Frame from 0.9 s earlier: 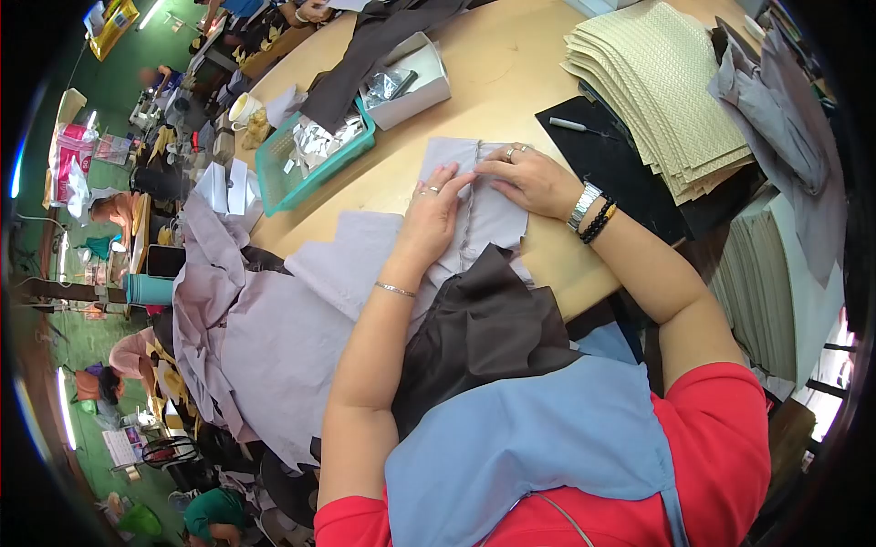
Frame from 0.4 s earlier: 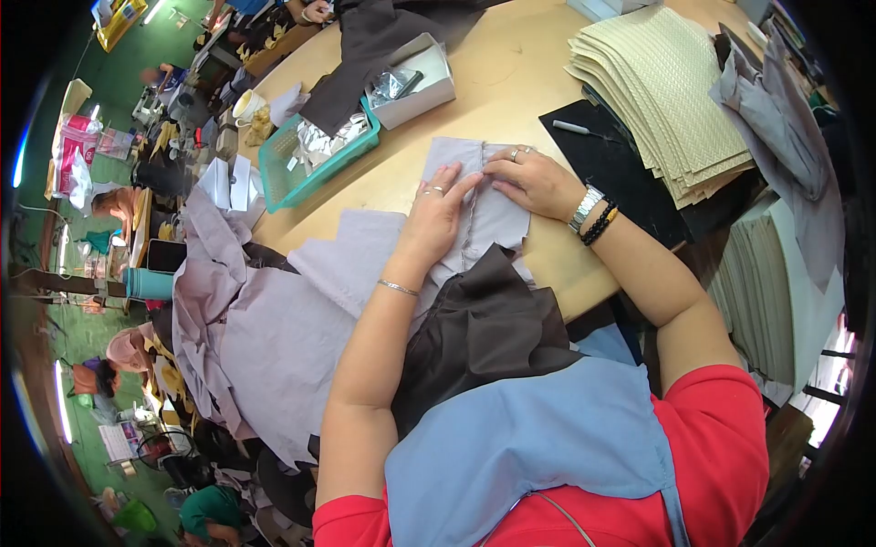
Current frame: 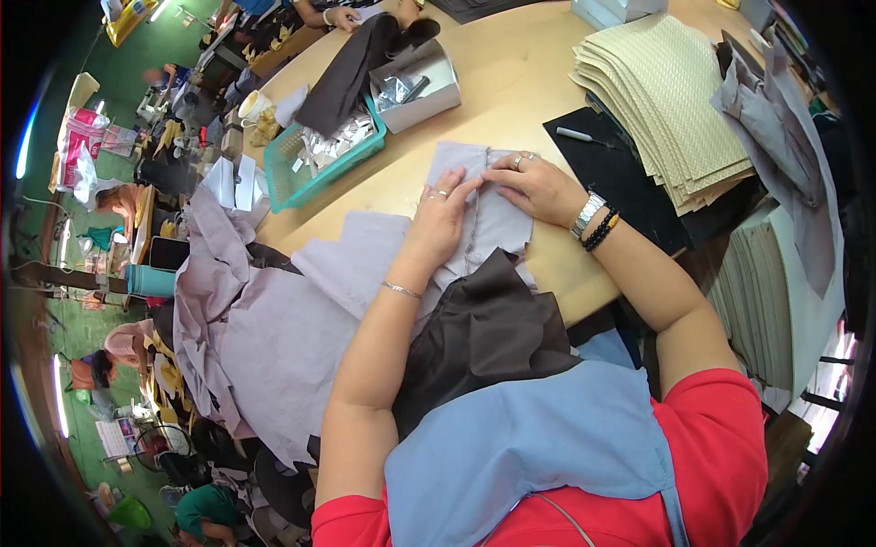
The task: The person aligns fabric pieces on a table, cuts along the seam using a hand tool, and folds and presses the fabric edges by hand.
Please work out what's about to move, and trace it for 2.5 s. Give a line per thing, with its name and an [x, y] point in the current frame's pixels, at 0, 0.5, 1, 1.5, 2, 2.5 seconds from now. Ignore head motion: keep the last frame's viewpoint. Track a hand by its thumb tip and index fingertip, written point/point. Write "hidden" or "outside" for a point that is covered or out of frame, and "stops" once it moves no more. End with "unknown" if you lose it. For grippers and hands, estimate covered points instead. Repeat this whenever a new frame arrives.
left hand: [459, 203]/[476, 179] [459, 204]/[477, 181] [460, 203]/[473, 187] [480, 192]/[465, 184] [471, 187]/[465, 186] [471, 196]/[472, 184]

